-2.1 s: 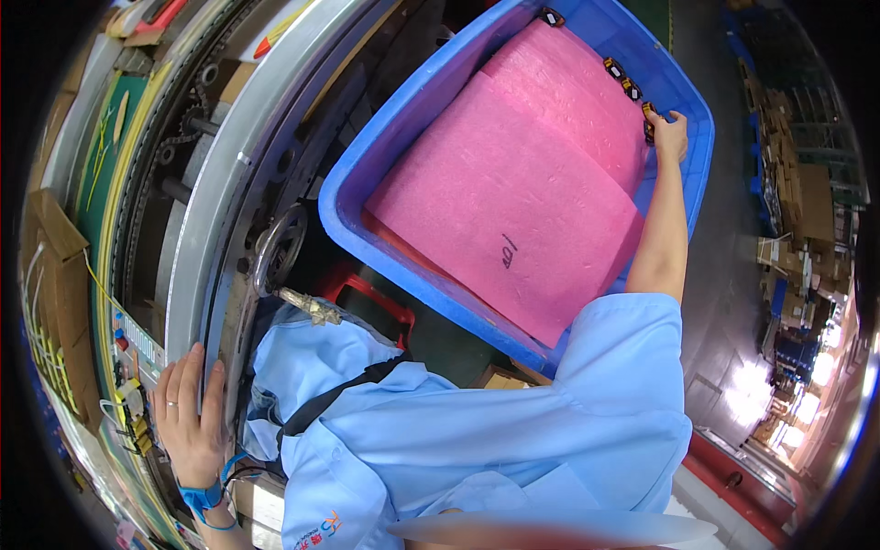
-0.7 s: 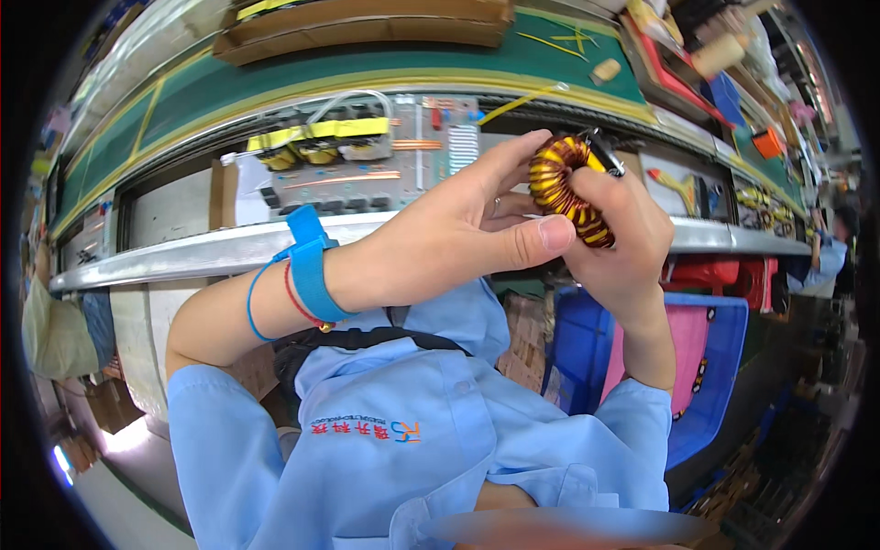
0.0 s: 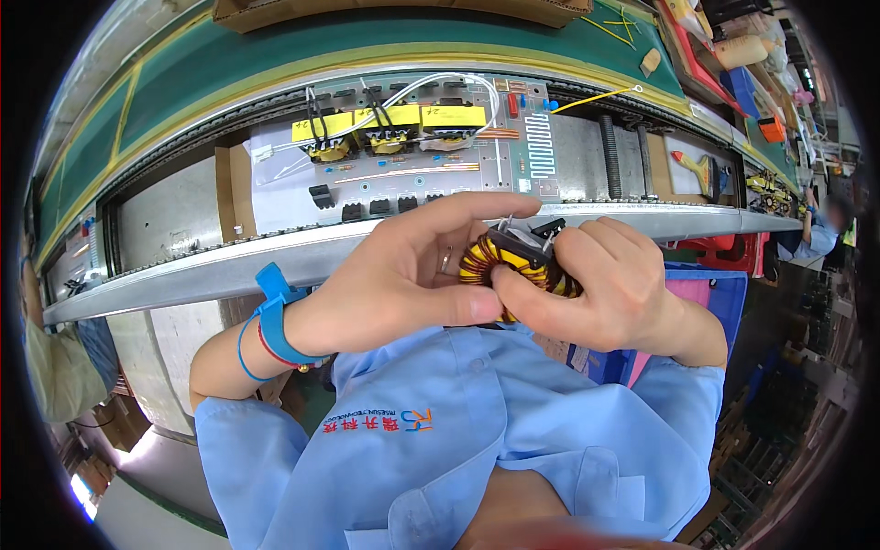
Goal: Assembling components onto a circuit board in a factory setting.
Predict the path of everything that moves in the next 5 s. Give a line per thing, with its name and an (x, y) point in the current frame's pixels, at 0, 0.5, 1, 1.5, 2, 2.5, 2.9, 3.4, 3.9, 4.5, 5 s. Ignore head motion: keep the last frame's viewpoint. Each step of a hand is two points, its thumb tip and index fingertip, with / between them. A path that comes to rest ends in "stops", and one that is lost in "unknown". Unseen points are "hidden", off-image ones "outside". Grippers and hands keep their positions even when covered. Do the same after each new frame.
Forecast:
copper-wound yellow toroidal inductor: (557, 275) (554, 110) (517, 103) (496, 87) (503, 109) (504, 97) stops
copper-wound yellow toroidal inductor: (500, 272) (397, 267) (405, 280) (421, 252) (440, 228) (503, 176) (498, 171) (491, 168) (499, 157) stops
yellow-green ground wire: (594, 98) hidden hidden hidden hidden (527, 114) (538, 118) (551, 123) (557, 107) (548, 111) (545, 113)
left hand: (505, 305)/(523, 197) (424, 318)/(444, 229) (428, 334)/(444, 235) (446, 317)/(442, 203) (453, 293)/(456, 171) (474, 196)/(531, 139) (469, 184)/(521, 146) (469, 189)/(526, 147) (476, 200)/(524, 131) (230, 124)/(223, 97) (241, 141)/(273, 127)
right hand: (531, 283)/(503, 276) (563, 109)/(544, 67) (547, 94)/(507, 84) (501, 101)/(495, 97) (506, 99)/(502, 90) (555, 121)/(558, 115) (539, 128)/(535, 121) (599, 148)/(598, 143) (598, 112)/(594, 106) (589, 117)/(581, 108) (581, 127)/(570, 113)

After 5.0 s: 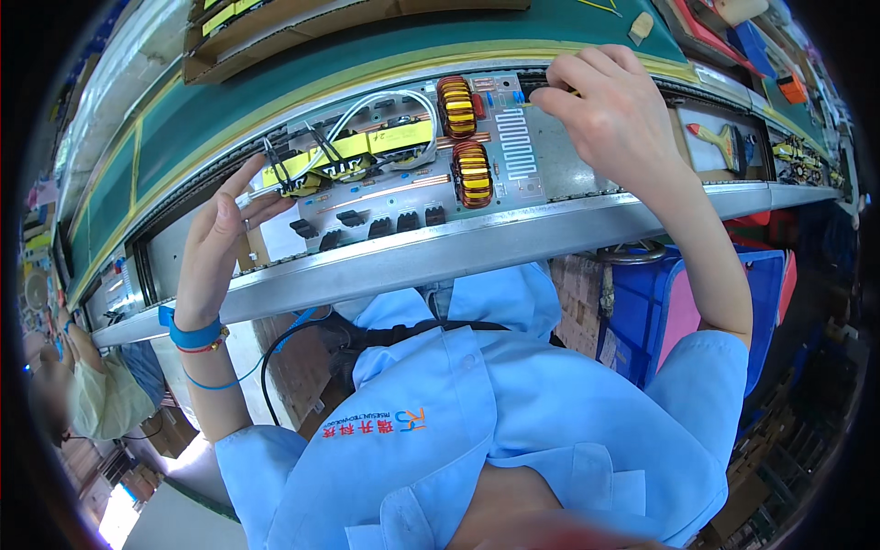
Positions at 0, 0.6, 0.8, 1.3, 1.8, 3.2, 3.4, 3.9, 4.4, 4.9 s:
yellow-green ground wire: (528, 103) (604, 124) (625, 132) (573, 136) (534, 140) (494, 215) (483, 199) (551, 133) (542, 49) (515, 61)
circuit board with transformers and coils: (408, 165) (482, 151) (481, 153) (432, 163) (409, 169) (363, 153) (363, 153) (363, 153) (363, 153) (383, 168)
left hand: (221, 194)/(259, 165) (336, 161)/(337, 116) (370, 171)/(343, 107) (380, 172)/(396, 122) (337, 181)/(353, 144) (471, 255)/(464, 229) (464, 233)/(460, 216) (472, 220)/(471, 201) (274, 158)/(269, 132) (288, 154)/(286, 131)
right hand: (564, 114)/(549, 101) (631, 152)/(624, 134) (628, 140)/(624, 123) (554, 154)/(552, 155) (558, 142)/(550, 132) (554, 212)/(527, 182) (530, 189)/(516, 158) (529, 151)/(511, 130) (524, 75)/(535, 71) (508, 88)/(522, 79)

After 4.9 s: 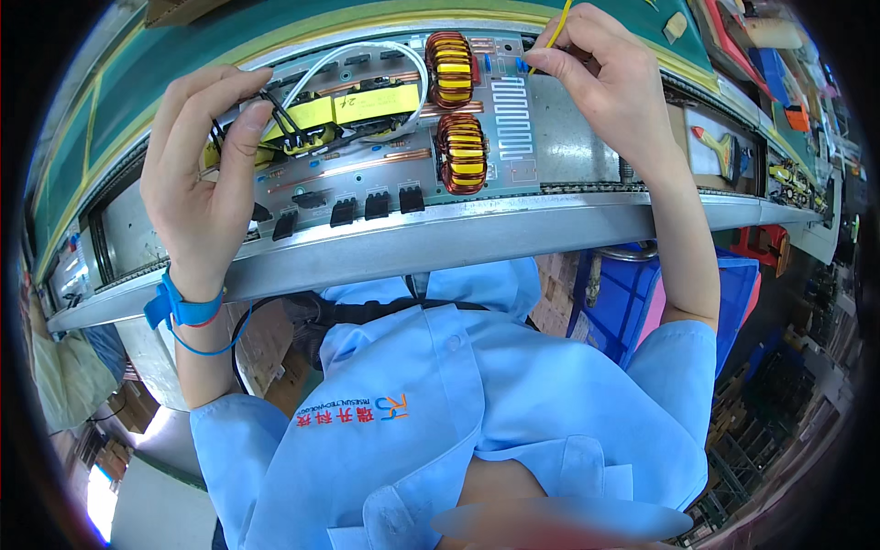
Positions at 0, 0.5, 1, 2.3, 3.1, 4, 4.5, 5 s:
yellow-green ground wire: (555, 33) (495, 57) (488, 50) hidden hidden hidden hidden hidden
circuit board with transformers and coils: (385, 135) (388, 139) (379, 135) (726, 166) (750, 170) (759, 164) stops
circuit board with copper strips: (69, 274) (69, 274) (69, 274) (69, 274) (162, 192) (203, 176) (366, 127) (366, 127)
left hand: (261, 108)/(261, 78) (264, 107)/(264, 80) (180, 164)/(197, 126) (408, 142)/(410, 101) (108, 238)/(109, 264) (138, 263)/(142, 271) (210, 67)/(199, 19) unknown
right hand: (538, 60)/(556, 53) (532, 78)/(541, 64) (577, 167)/(580, 144) (686, 204)/(677, 152) (724, 198)/(720, 166) unknown

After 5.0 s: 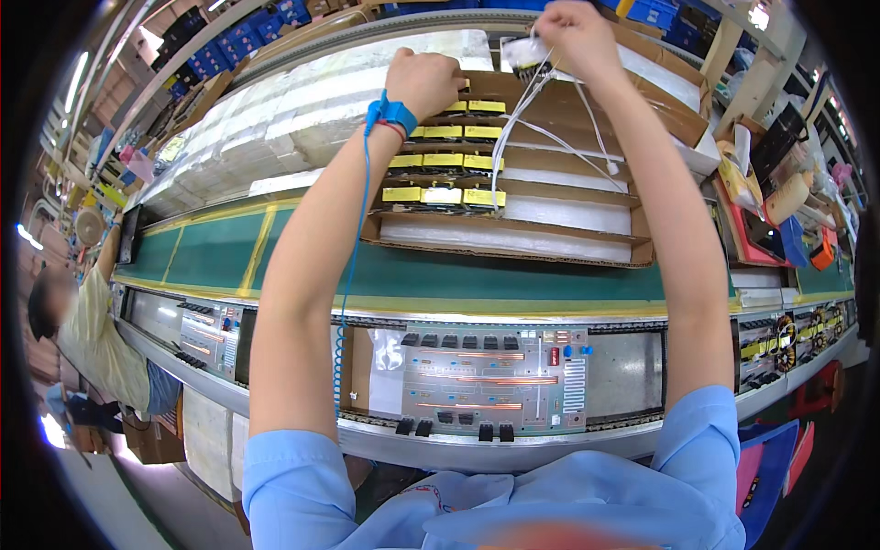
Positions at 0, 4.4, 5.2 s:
yellow transformer with white leads: (525, 54) hidden (504, 383)
yellow transformer: (461, 82) (468, 377) (492, 380)
left hand: (454, 85)/(444, 82) (448, 390)/(481, 354) (472, 393)/(482, 354)

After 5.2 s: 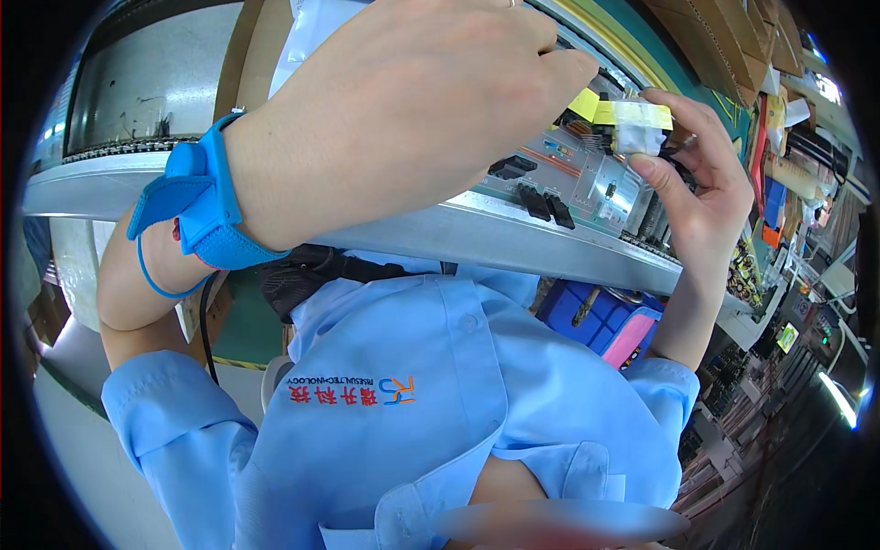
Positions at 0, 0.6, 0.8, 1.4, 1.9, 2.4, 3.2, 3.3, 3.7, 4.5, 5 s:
yellow transformer with white leads: (635, 126) (621, 127) (621, 123) (608, 124) (609, 116) (612, 145) (616, 138) stops
yellow transformer: (580, 107) (580, 105) (579, 105) (568, 103) (566, 91) stops
copper-wound yellow toroidal inductor: hidden hidden hidden hidden hidden hidden (667, 421) (667, 421) (667, 421) (621, 351) (632, 351)
left hand: (522, 116)/(560, 55) (510, 111)/(568, 48) (507, 118)/(569, 49) (503, 130)/(561, 59) (482, 106)/(580, 62) unknown
right hand: (635, 159)/(652, 96) (631, 163)/(634, 99) (625, 154)/(617, 87) (598, 150)/(587, 79) (601, 145)/(603, 94) (588, 185)/(617, 126) (532, 108)/(544, 91) (539, 118)/(558, 94) (719, 344)/(734, 346) (616, 357)/(620, 359) (623, 333)/(627, 334)

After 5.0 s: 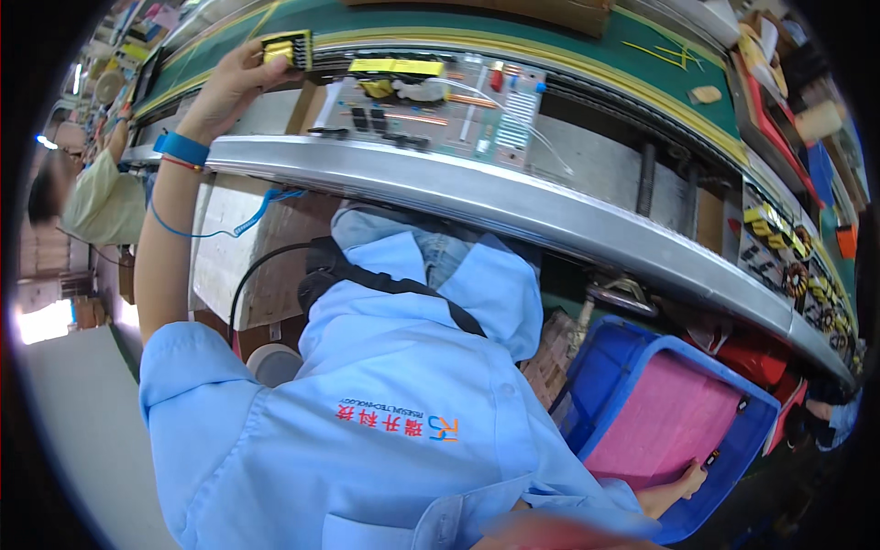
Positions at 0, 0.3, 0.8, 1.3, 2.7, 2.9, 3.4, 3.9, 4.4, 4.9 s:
yellow transformer: (286, 52) (300, 64) (318, 63) (329, 64) (341, 74) (341, 73) (342, 75) (337, 74) (332, 73) (326, 68)
copper-wound yellow toroidal inductor: (710, 461) (714, 456) (808, 418) (726, 183) (471, 57) (470, 51) (484, 69) (482, 77) stops
left hand: (281, 56)/(296, 43) (294, 77)/(308, 54) (318, 87)/(340, 50) (318, 100)/(355, 51) (334, 111)/(363, 57) stops
right hand: (701, 441)/(707, 443) (708, 453)/(710, 456) (804, 427)/(810, 414) (758, 214)/(756, 164) (496, 102)/(483, 47) (522, 81)/(482, 45) (529, 80)/(483, 74) (521, 77)/(475, 66) (555, 126)/(556, 114) (357, 66)/(360, 47)

